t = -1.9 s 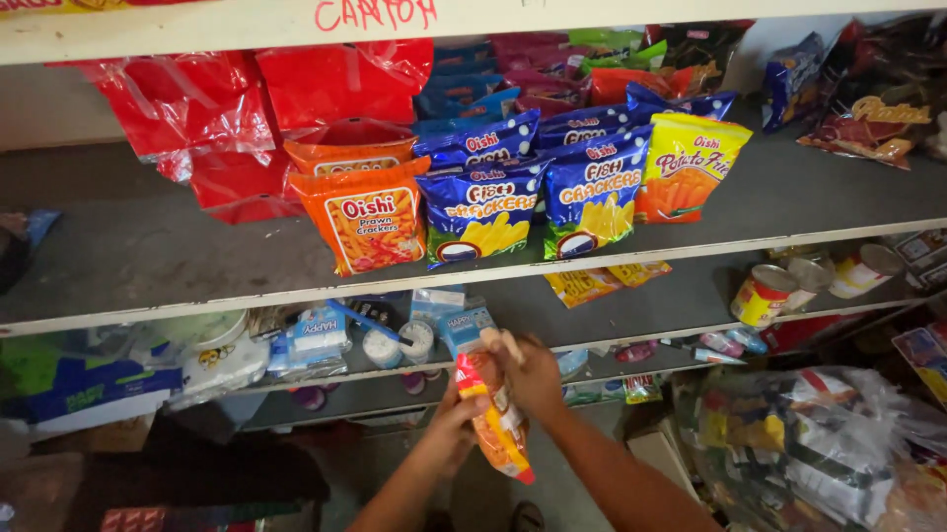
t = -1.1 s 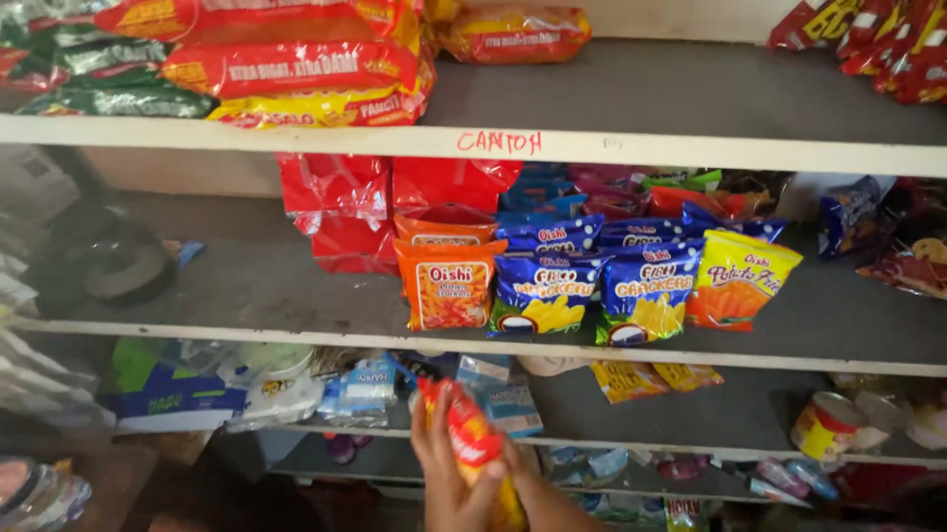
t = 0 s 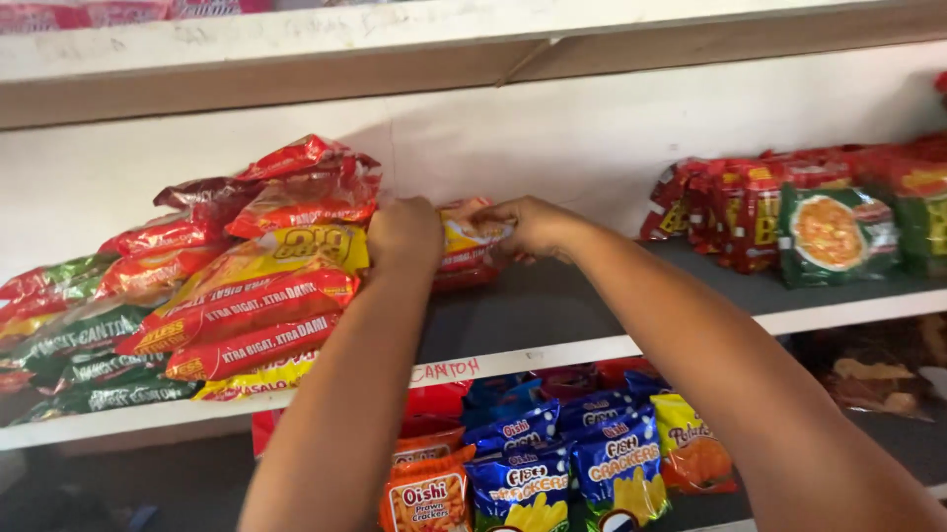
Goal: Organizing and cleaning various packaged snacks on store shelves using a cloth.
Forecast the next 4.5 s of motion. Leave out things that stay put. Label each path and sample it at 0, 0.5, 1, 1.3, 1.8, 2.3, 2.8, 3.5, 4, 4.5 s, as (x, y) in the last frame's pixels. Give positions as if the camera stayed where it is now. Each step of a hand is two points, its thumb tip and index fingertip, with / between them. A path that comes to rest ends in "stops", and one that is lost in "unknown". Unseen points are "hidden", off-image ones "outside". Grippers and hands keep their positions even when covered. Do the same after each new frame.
yellow and red noodle packet: (468, 236) (458, 234) (442, 240) (448, 239) (461, 243) (457, 262) hidden hidden hidden hidden
left hand: (423, 211)/(416, 214) (439, 229)/(430, 218) (443, 246)/(439, 230) (439, 255)/(440, 227) (439, 248)/(432, 223) (547, 356)/(564, 321) outside outside (612, 531)/(605, 523) (624, 512)/(618, 507)
right hand: (490, 258)/(471, 213) (459, 253)/(459, 226) (453, 243)/(454, 217) (459, 257)/(449, 219) (479, 246)/(465, 208) (632, 312)/(618, 287) outside outside outside outside

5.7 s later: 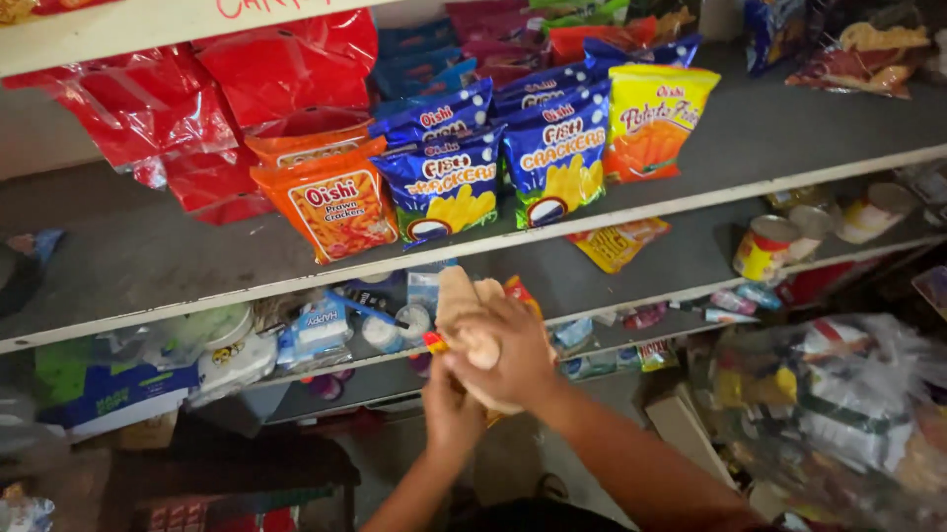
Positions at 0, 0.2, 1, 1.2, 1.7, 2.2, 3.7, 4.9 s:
yellow and red noodle packet: (496, 343) (490, 379) (478, 386) (474, 382) (468, 403) (462, 398) hidden outside
beige cleaning cloth: (476, 332) (542, 325) (546, 414) (521, 372) (497, 349) (467, 369) (531, 278) (531, 278)
left hand: (482, 375)/(466, 355) (471, 387)/(457, 390) (454, 367)/(436, 345) (459, 352)/(450, 329) (453, 365)/(480, 321) (449, 371)/(476, 351) outside outside
right hand: (460, 349)/(465, 328) (519, 305)/(519, 289) (552, 332)/(498, 323) (507, 358)/(504, 337) (490, 330)/(496, 302) (450, 380)/(451, 345) outside outside

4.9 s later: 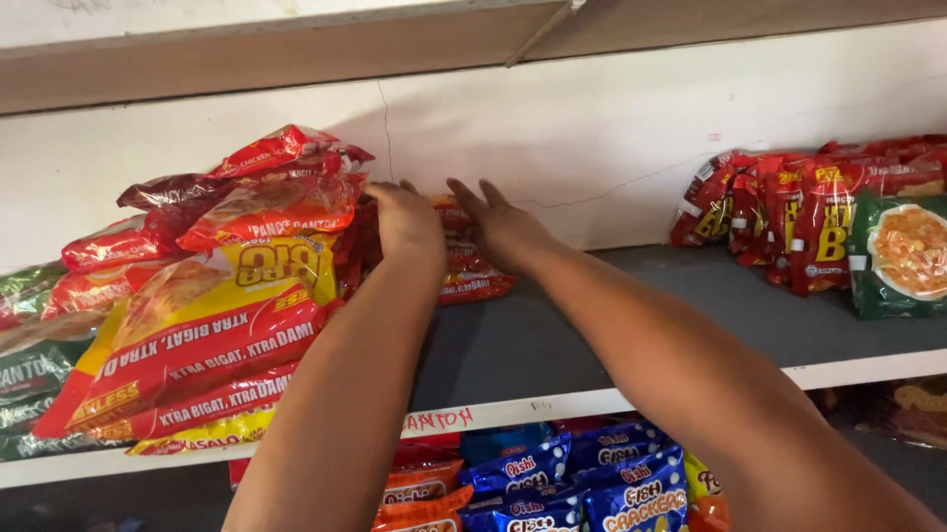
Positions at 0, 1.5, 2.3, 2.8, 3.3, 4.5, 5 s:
left hand: (419, 227)/(403, 193) outside outside outside outside outside outside
right hand: (473, 231)/(456, 176) outside outside unknown

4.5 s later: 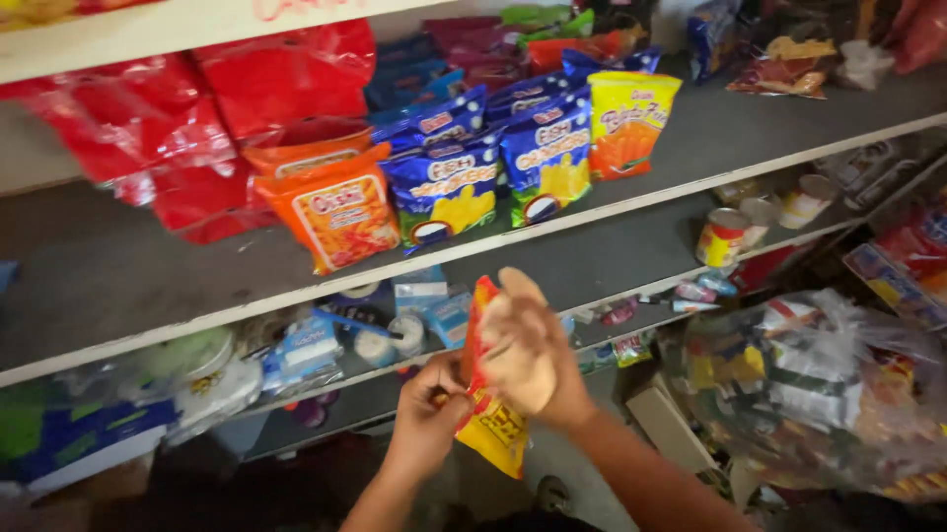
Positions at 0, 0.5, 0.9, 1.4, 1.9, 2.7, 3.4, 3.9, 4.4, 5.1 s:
yellow and red noodle packet: (491, 392) (453, 386) (420, 395) (391, 355) (381, 390) (484, 180) outside outside outside outside
beige cleaning cloth: (516, 347) (521, 358) (452, 382) (425, 365) (490, 311) (517, 272) stops
left hand: (465, 393)/(454, 391) (402, 360)/(385, 347) (426, 355)/(441, 331) (426, 365)/(446, 353) (397, 390)/(421, 387) (392, 161)/(326, 60) outside outside outside outside
right hand: (484, 385)/(500, 319) (493, 374)/(495, 346) (421, 427)/(408, 362) (403, 409)/(393, 353) (468, 331)/(471, 286) (537, 237)/(542, 157) outside outside outside outside

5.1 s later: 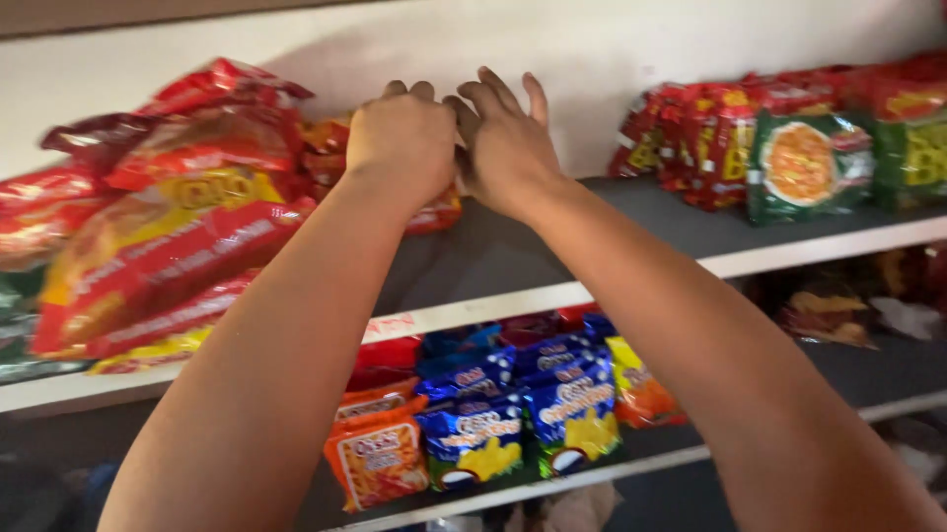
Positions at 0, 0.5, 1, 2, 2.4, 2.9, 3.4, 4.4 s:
green pancit canton packet: (811, 166) (811, 166) (795, 153) (779, 159) (698, 171) (637, 192) (736, 234) outside
bunch of red and maroon noodle packets: (728, 145) (728, 145) (767, 101) (745, 100) (660, 103) (579, 135) (692, 79) outside
left hand: (448, 156)/(438, 124) (765, 166)/(688, 118) (777, 127)/(669, 70) (760, 143)/(688, 100) (670, 160)/(611, 106) (616, 195)/(562, 110) (654, 278)/(633, 169) outside
right hand: (465, 156)/(452, 99) (791, 135)/(841, 72) (746, 188)/(816, 100) (755, 202)/(828, 73) (711, 182)/(727, 105) (655, 191)/(616, 155) (710, 274)/(706, 153) outside

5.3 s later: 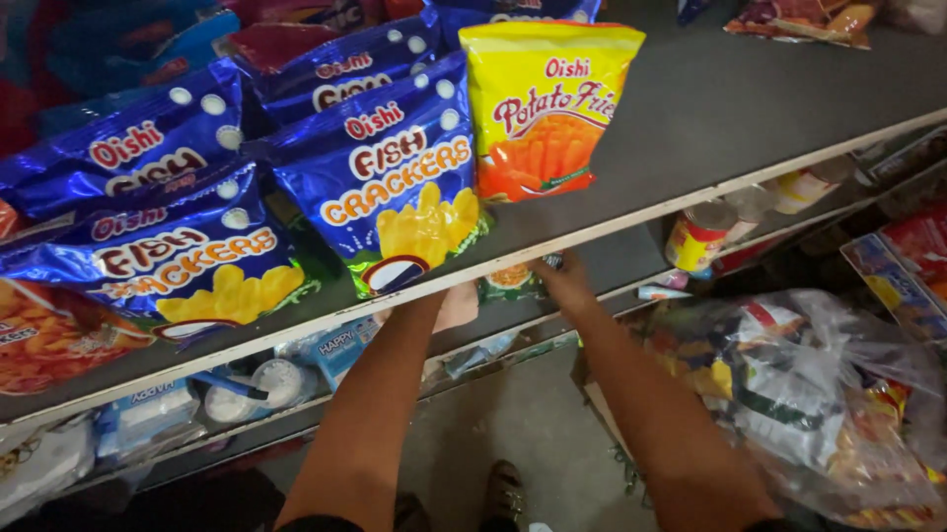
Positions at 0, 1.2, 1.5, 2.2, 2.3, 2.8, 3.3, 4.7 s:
beige cleaning cloth: (456, 306) (448, 316) (440, 361) (387, 503) (374, 520) (398, 421) (396, 375) outside
green pancit canton packet: (513, 278) (494, 288) (476, 337) (417, 410) (396, 420) (340, 414) (391, 460) hidden
left hand: (498, 286)/(489, 259) (462, 331)/(438, 302) (442, 315)/(440, 288) (354, 357)/(396, 344) (323, 377)/(369, 354) (330, 397)/(303, 366) (372, 435)/(361, 400) unknown
right hand: (528, 263)/(547, 244) (488, 313)/(496, 324) (475, 337)/(479, 329) (433, 380)/(422, 368) (417, 387)/(416, 364) (419, 400)/(442, 331) (414, 371)/(379, 337) unknown

